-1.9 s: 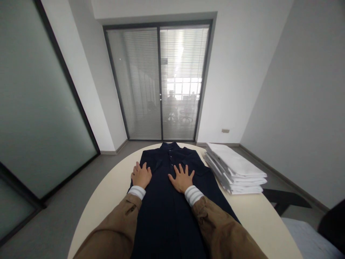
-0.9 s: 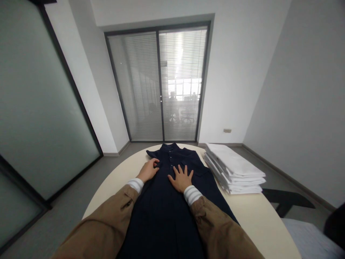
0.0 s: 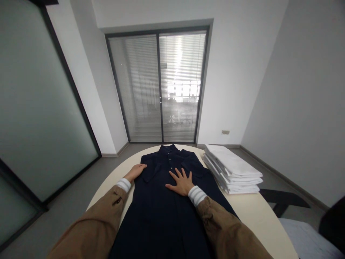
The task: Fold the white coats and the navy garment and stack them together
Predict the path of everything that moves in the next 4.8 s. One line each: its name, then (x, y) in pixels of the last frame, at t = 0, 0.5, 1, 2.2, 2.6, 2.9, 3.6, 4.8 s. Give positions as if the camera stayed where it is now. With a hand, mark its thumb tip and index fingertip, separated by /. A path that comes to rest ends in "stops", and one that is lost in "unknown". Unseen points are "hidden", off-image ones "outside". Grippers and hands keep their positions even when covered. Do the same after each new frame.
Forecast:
navy polo shirt: (168, 196) (167, 193) (170, 192) (175, 197) (177, 199) stops
left hand: (146, 165)/(148, 167) (147, 160)/(148, 161) (158, 159)/(158, 153) (162, 185)/(161, 181) (170, 182)/(170, 177) (158, 181)/(160, 176) (164, 208)/(165, 183) (158, 189)/(160, 179)

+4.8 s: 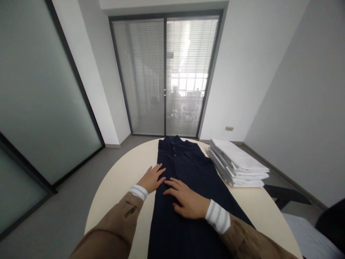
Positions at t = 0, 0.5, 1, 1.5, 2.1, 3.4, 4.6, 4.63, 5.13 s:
navy polo shirt: (182, 190) (186, 190) (187, 190) (188, 190) (188, 190) (189, 189) (190, 193) stops
right hand: (173, 209)/(164, 194) (167, 251)/(165, 245) outside/(160, 250) outside/(181, 254) outside (184, 205)/(177, 194) (215, 186)/(218, 182) (215, 186)/(218, 182) (211, 182)/(211, 174)

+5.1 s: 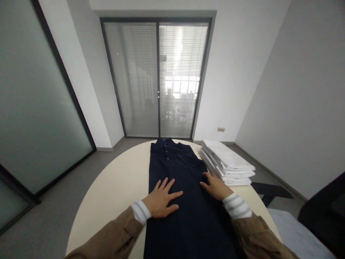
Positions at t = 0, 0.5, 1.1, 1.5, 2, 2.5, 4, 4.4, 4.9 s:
navy polo shirt: (181, 194) (177, 195) (177, 192) (176, 192) (176, 193) (168, 193) (166, 193) stops
left hand: (179, 209)/(183, 192) (168, 213)/(172, 202) (170, 213)/(179, 197) (170, 214)/(179, 196) (170, 214)/(179, 196) (169, 213)/(177, 197) (178, 222)/(181, 222) outside outside
right hand: (201, 182)/(202, 174) (199, 176)/(201, 169) (204, 167)/(203, 167) (199, 165)/(196, 166) (195, 167)/(193, 160) (173, 172)/(169, 160) (175, 183)/(170, 179) stops

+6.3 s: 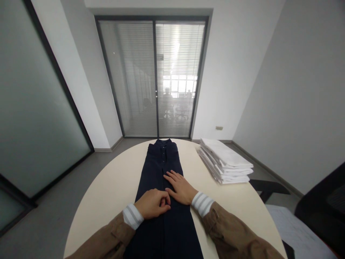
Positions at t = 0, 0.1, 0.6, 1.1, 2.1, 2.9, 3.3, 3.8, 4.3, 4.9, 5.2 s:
navy polo shirt: (164, 196) (164, 196) (167, 196) (168, 195) (168, 189) (168, 187) (168, 187) (167, 189) (166, 192) (167, 200) (168, 199)
left hand: (169, 208)/(169, 206) (170, 212)/(169, 209) (177, 214)/(179, 211) (176, 217)/(181, 196) (174, 197)/(177, 176) (158, 166)/(158, 162) (152, 161)/(155, 158) (155, 161)/(155, 159) (155, 161)/(151, 153) (158, 172)/(153, 163) (160, 173)/(158, 166)
right hand: (166, 190)/(163, 176) (166, 192)/(164, 177) (172, 178)/(171, 178) (177, 172)/(177, 167) (183, 154)/(182, 153) (178, 157)/(178, 153) (176, 153)/(175, 149) (173, 156)/(175, 150) (172, 151)/(174, 151) (175, 183)/(178, 182) (176, 187)/(179, 186)

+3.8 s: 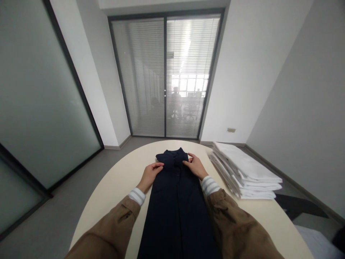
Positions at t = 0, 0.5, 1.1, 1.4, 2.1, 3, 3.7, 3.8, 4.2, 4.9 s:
navy polo shirt: (177, 200) (176, 206) (179, 219) (179, 216) (182, 208) (186, 227) (188, 215) (188, 217) (190, 219) (192, 226)
left hand: (163, 167)/(163, 164) (164, 168)/(159, 158) (167, 182)/(161, 169) (170, 183)/(168, 174) (169, 169)/(169, 162) (172, 216)/(177, 191) (174, 184)/(175, 179) (174, 184)/(174, 180) (170, 194)/(172, 191) (170, 207)/(174, 194)
right hand: (183, 162)/(185, 155) (184, 157)/(186, 157) (190, 201)/(192, 197) (189, 204)/(192, 201) (189, 191)/(189, 186) (207, 229)/(193, 186) (198, 195)/(194, 170) (198, 193)/(201, 165) (201, 199)/(198, 188) (216, 227)/(202, 209)

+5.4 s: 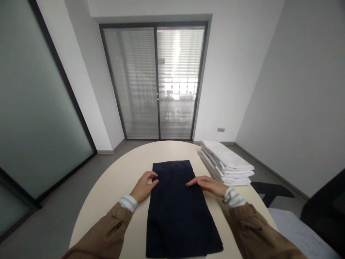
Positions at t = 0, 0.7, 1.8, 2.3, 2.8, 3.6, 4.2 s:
left hand: (158, 179)/(157, 177) (157, 181)/(153, 178) (162, 198)/(159, 196) (162, 189)/(158, 182) (158, 168)/(156, 163) (160, 167)/(159, 158) (167, 183)/(169, 174)
right hand: (196, 180)/(192, 186) (190, 181)/(195, 173) (195, 190)/(189, 179) (192, 187)/(189, 174) (189, 175)/(191, 167) (190, 167)/(189, 156) (187, 178)/(186, 168)

